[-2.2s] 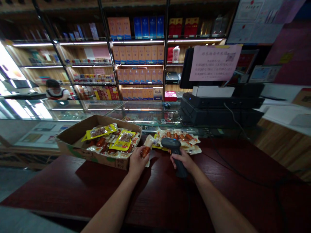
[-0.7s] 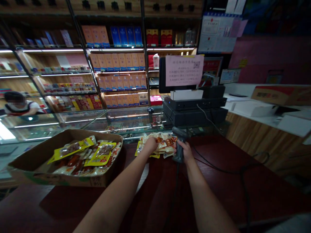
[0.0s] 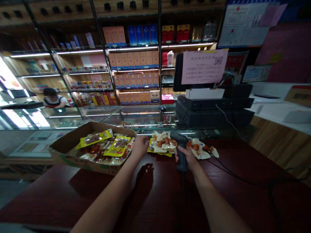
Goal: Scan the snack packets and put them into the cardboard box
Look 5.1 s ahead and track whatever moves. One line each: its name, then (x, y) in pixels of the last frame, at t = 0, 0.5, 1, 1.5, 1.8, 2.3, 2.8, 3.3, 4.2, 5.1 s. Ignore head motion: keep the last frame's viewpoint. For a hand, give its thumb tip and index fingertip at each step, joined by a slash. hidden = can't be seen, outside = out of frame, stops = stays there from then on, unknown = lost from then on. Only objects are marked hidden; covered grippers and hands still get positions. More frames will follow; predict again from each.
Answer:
dark gray barcode scanner: (182, 149) (168, 157) (168, 156) (168, 158) (167, 158) (174, 152) (198, 142) (191, 143) (170, 155) (166, 161)
yellow snack packet: (118, 145) (118, 146) (121, 135) (144, 152) (145, 152) (146, 151) (173, 137) (178, 139) stops
yellow snack packet: (96, 137) (96, 137) (96, 137) (96, 137) (96, 137) (96, 137) (96, 137) (96, 137) hidden (141, 145)
left hand: (148, 141)/(147, 139) (122, 151)/(116, 148) (122, 139)/(121, 136) (143, 155)/(142, 152) (143, 156)/(142, 152) (145, 153)/(144, 151) (173, 139)/(173, 137) (170, 138)/(165, 140) unknown
right hand: (178, 146)/(177, 149) (164, 159)/(162, 156) (164, 158)/(163, 156) (164, 159)/(162, 158) (163, 160)/(162, 159) (170, 152)/(170, 153) (196, 140)/(193, 141) (187, 143)/(186, 143) (166, 157)/(167, 157) (162, 164)/(161, 161)

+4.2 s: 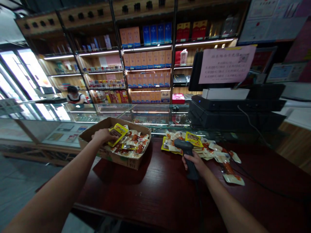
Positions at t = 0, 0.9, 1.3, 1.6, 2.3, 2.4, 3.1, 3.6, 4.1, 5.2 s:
dark gray barcode scanner: (188, 155) (184, 160) (183, 160) (187, 156) (211, 146) (211, 146) (200, 148) (177, 154) (172, 166) (161, 169)
yellow snack packet: hidden (157, 142) (157, 142) (160, 141) (190, 138) (193, 137) (202, 139) stops
yellow snack packet: hidden (112, 135) (112, 135) (112, 135) (112, 135) (112, 135) (112, 135) (113, 134) hidden (138, 139)
right hand: (184, 155)/(184, 156) (180, 162)/(178, 159) (179, 163)/(178, 161) (184, 157)/(182, 156) (208, 144)/(206, 145) (209, 143)/(207, 145) (197, 148)/(196, 150) (173, 154)/(172, 153) (167, 165)/(165, 162) (153, 170)/(155, 167)

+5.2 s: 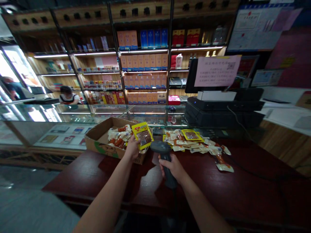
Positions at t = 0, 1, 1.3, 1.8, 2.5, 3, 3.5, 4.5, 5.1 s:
dark gray barcode scanner: (165, 159) (228, 159) (223, 156) (208, 154) (180, 152) (168, 151) (171, 151) (202, 148) (176, 152)
yellow snack packet: (142, 135) (189, 133) (191, 133) (192, 136) stops
white packet with orange snack: hidden hidden hidden hidden (125, 132) (142, 140) (145, 138) (176, 135) (176, 135)
left hand: (143, 138)/(141, 132) (190, 138)/(188, 133) (194, 139)/(192, 137) (171, 137)/(170, 135) (125, 137)/(122, 135) (140, 143)/(141, 140) (144, 141)/(143, 138) (169, 137)/(168, 138) (146, 146)/(140, 144)
right hand: (159, 160)/(159, 159) (222, 154)/(219, 155) (217, 152)/(214, 153) (203, 151)/(200, 151) (178, 155)/(177, 155) (163, 153)/(164, 152) (166, 151)/(168, 152) (196, 147)/(196, 148) (172, 151)/(171, 152)

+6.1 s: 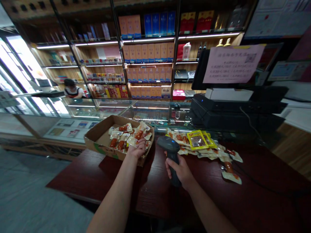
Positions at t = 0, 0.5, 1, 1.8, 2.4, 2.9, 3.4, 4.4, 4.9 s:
dark gray barcode scanner: (172, 155) (176, 147) (176, 148) (222, 155) (195, 155) (176, 158) (175, 159) (175, 162) (171, 159)
white packet with orange snack: (139, 135) (144, 137) (145, 137) (186, 135) (179, 137) stops
left hand: (143, 140)/(140, 139) (145, 140)/(145, 138) (146, 140)/(147, 139) (181, 137)/(181, 134) (147, 139)/(147, 136) (133, 148)/(133, 139) (137, 140)/(134, 138) (133, 135)/(131, 134) (135, 136)/(133, 135)
right hand: (166, 158)/(167, 155) (170, 147)/(171, 147) (171, 149)/(171, 149) (216, 152)/(216, 155) (189, 154)/(190, 156) (170, 157)/(170, 155) (170, 158)/(171, 158) (169, 162)/(170, 160) (165, 160)/(166, 158)

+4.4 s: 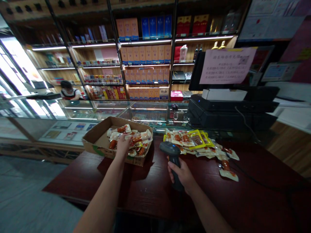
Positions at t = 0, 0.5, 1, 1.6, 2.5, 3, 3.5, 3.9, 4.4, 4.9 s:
dark gray barcode scanner: (173, 161) (169, 159) (175, 158) (218, 158) (207, 158) (179, 158) (174, 158) (167, 158) (159, 157) (157, 158)
white packet with orange snack: (137, 139) (138, 140) (138, 137) (180, 132) (178, 137) stops
yellow snack packet: hidden hidden hidden hidden (135, 144) (135, 144) (135, 145) (139, 134) (141, 131) (141, 132)
left hand: (132, 136)/(130, 135) (133, 137)/(132, 136) (133, 135)/(132, 135) (178, 136)/(175, 132) (172, 138)/(170, 133) (132, 145)/(129, 143) (134, 143)/(131, 142) (136, 138)/(130, 139) (138, 144)/(137, 132) (139, 142)/(140, 131)
right hand: (168, 162)/(169, 160) (164, 160)/(165, 158) (170, 158)/(171, 157) (212, 155)/(210, 154) (201, 157)/(200, 157) (174, 158)/(174, 156) (169, 158)/(169, 157) (163, 158)/(163, 157) (154, 158)/(155, 156) (151, 158)/(152, 157)

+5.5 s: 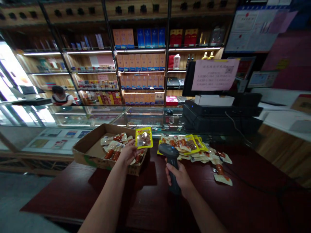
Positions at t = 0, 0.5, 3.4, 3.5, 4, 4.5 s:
dark gray barcode scanner: (172, 163) (204, 164) (160, 166) (157, 165) (158, 165) (173, 168)
yellow snack packet: (144, 138) (176, 142) (181, 144) stops
white packet with orange snack: hidden hidden hidden (132, 152) (148, 169) (155, 168)
left hand: (139, 149)/(140, 138) (173, 146)/(171, 139) unknown
right hand: (166, 163)/(167, 162) (198, 162)/(197, 161) (154, 167)/(155, 163) (151, 167)/(153, 163) (153, 163)/(155, 163) (173, 169)/(168, 164)

